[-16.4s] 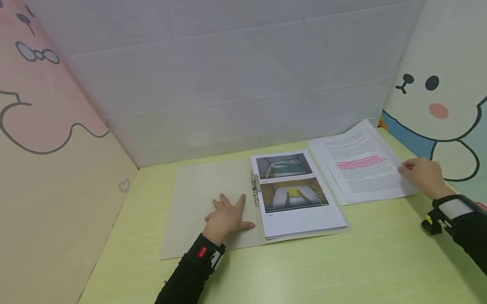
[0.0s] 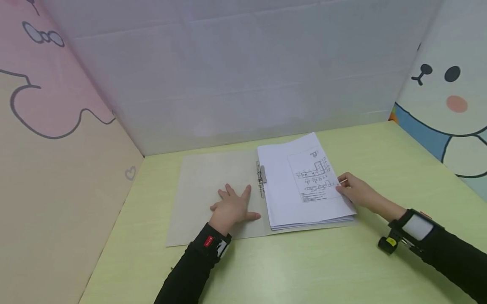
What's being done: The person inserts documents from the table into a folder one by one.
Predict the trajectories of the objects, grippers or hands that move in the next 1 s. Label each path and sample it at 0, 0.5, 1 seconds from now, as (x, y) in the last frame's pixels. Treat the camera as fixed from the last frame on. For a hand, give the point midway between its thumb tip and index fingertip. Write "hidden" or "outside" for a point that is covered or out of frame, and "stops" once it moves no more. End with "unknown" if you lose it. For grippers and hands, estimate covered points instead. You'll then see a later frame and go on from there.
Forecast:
right hand: (336, 184) (331, 185) (328, 165)

